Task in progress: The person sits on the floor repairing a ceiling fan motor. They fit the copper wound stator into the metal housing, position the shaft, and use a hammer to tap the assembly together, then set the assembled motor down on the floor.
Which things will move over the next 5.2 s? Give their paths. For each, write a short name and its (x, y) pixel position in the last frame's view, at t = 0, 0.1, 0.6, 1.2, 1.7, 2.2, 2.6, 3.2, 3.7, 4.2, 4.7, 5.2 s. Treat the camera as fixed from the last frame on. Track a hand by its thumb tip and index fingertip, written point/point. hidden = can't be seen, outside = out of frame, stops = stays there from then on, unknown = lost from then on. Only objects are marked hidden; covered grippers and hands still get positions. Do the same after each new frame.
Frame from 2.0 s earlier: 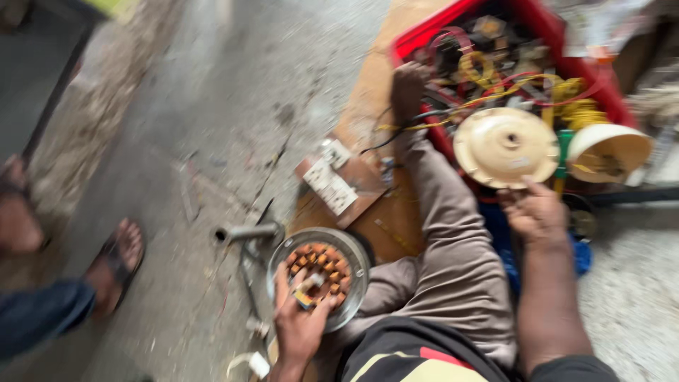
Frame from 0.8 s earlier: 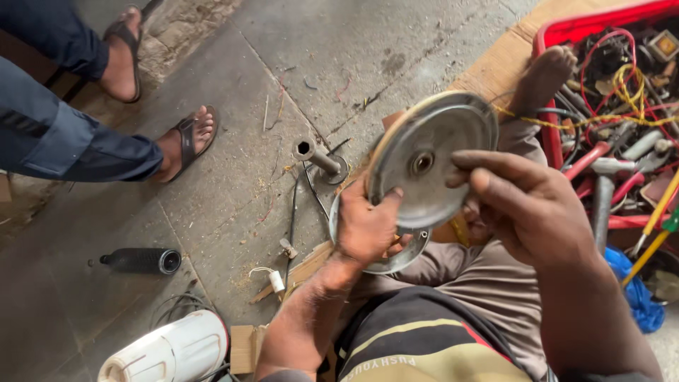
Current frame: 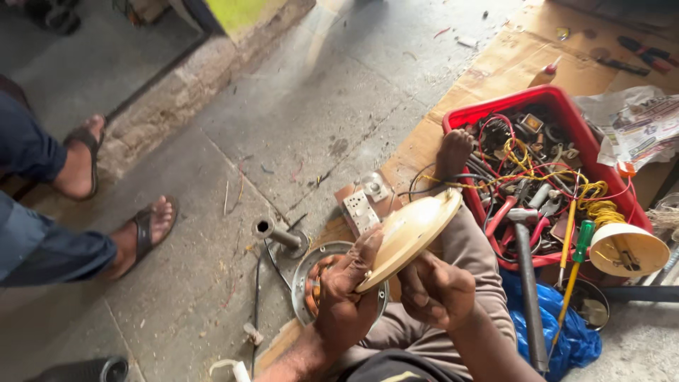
cream fan motor cover with metal interior: (410, 239) (409, 243) (421, 260) (423, 292) (419, 300) (423, 296) (417, 297) (422, 296) (424, 292) (413, 296) (396, 300) (401, 295)
left hand: (370, 274)/(378, 235) (372, 271)/(381, 231) (381, 292)/(393, 247) (412, 353)/(403, 269) (421, 365)/(410, 255) (431, 369)/(386, 224) (428, 353)/(403, 236) (428, 363)/(426, 250) (424, 357)/(425, 259) (427, 355)/(380, 228) (351, 280)/(401, 274) (339, 284)/(390, 265)
right hand: (449, 273)/(416, 272) (388, 307)/(382, 290) (412, 322)/(385, 296) (448, 308)/(404, 293) (441, 339)/(407, 323) (474, 349)/(422, 335) (479, 350)/(423, 341) (482, 347)/(422, 340) (485, 335)/(420, 333) (473, 335)/(409, 318) (399, 323)/(396, 313) (409, 340)/(415, 319)

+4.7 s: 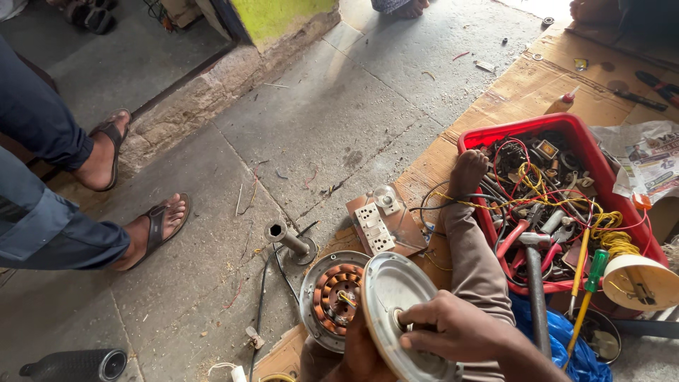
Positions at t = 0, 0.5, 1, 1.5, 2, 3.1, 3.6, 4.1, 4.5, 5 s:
cream fan motor cover with metal interior: (405, 318) (413, 313) (417, 307) (425, 307) (499, 272) (540, 257) (535, 260) stops
bunch of short colored lead wires: (346, 298) (346, 298) (346, 298) (346, 298) (346, 298) (346, 298) (346, 298) (325, 302) (328, 303) (331, 307)
left hand: (363, 294)/(411, 292) (351, 297)/(401, 283) (365, 301)/(406, 284) (381, 301)/(393, 283) (347, 312)/(358, 295) (354, 317)/(309, 283) (345, 315)/(312, 286) (348, 306)/(320, 277) (330, 304)/(317, 281) (340, 315)/(335, 297)
right hand: (407, 341)/(405, 330) (417, 358)/(423, 339) (416, 354)/(422, 338) (499, 281)/(486, 263) (531, 279)/(525, 265) (556, 276)/(551, 259) (571, 288)/(563, 283) (449, 276)/(444, 267) (431, 275)/(429, 268) (397, 316)/(402, 294)

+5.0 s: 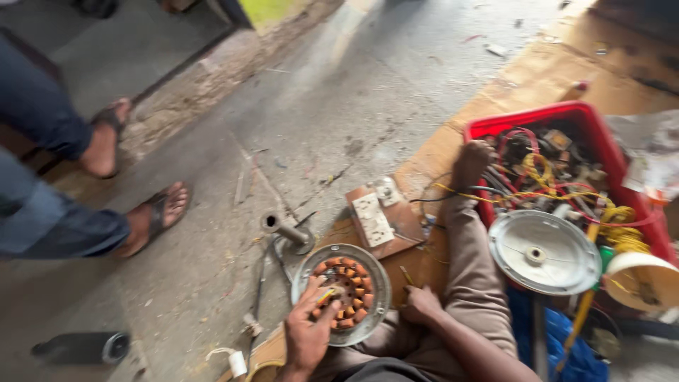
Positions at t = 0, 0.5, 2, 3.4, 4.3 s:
left hand: (337, 305)/(332, 286) (325, 294)/(315, 276) (318, 290)/(321, 293) (283, 284)/(285, 275) (319, 293)/(326, 300)
right hand: (396, 306)/(402, 284) (394, 283)/(412, 274) (403, 292)/(406, 285) (400, 299)/(393, 296) (404, 294)/(389, 290)

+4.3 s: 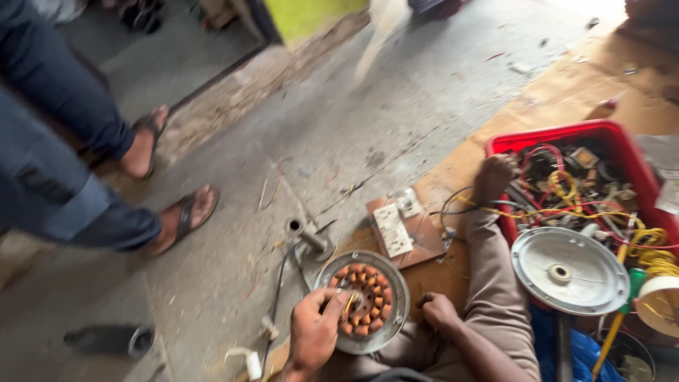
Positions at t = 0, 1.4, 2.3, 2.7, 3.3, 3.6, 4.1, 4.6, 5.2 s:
small yellow screwdriver: hidden (378, 287) (363, 295) (359, 302) (365, 297) (368, 298) stops
bunch of short colored lead wires: (349, 302) (345, 300) (352, 308) (351, 311) (352, 306) (359, 305) (366, 306) hidden hidden
left hand: (344, 294)/(350, 301) (344, 311)/(347, 313) (339, 280)/(351, 286) (336, 282)/(349, 287) (293, 310)/(290, 303) (350, 320)/(347, 310) (351, 317)/(358, 325) outside (344, 274)/(346, 264)
right hand: (425, 304)/(409, 299) (364, 309)/(348, 287) (350, 297)/(346, 300) (349, 311)/(351, 293) (355, 308)/(350, 293) (355, 309)/(353, 290) (359, 307)/(354, 293) stops

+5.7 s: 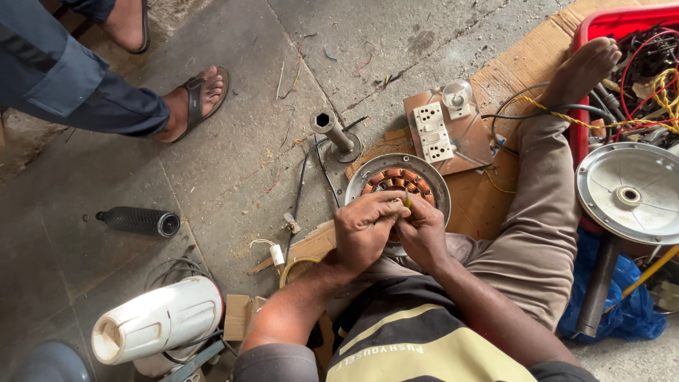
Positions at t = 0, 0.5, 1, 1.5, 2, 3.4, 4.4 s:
small yellow screwdriver: (407, 202) (463, 212) (460, 214) hidden hidden hidden hidden
bunch of short colored lead wires: hidden (327, 196) outside stops
left hand: (399, 210)/(403, 205) (313, 166)/(328, 178) (384, 217)/(359, 179) (430, 216)/(366, 169) (371, 226)/(337, 171) (397, 240)/(357, 182) (420, 241)/(370, 178)
right hand: (397, 209)/(392, 196) (445, 191)/(441, 185) (452, 206)/(463, 197) (436, 212)/(433, 209) stops

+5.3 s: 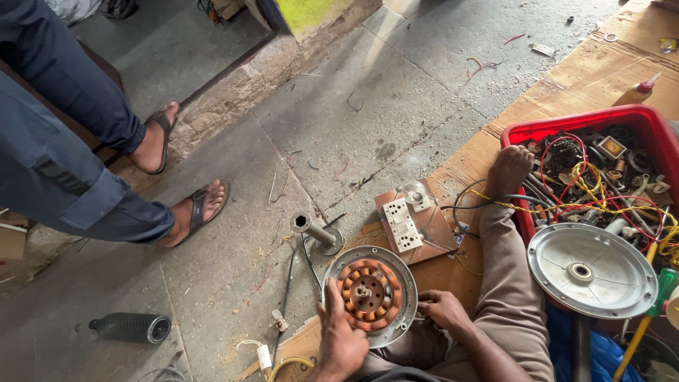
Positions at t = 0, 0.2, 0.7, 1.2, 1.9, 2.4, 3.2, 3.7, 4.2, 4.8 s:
left hand: (360, 331)/(327, 277) (360, 332)/(321, 281) (366, 331)/(325, 281) (366, 330)/(326, 279) (391, 316)/(333, 271) (347, 317)/(321, 283) (376, 329)/(334, 280) (389, 314)/(336, 277) (371, 277)/(356, 271) (332, 252)/(343, 266)

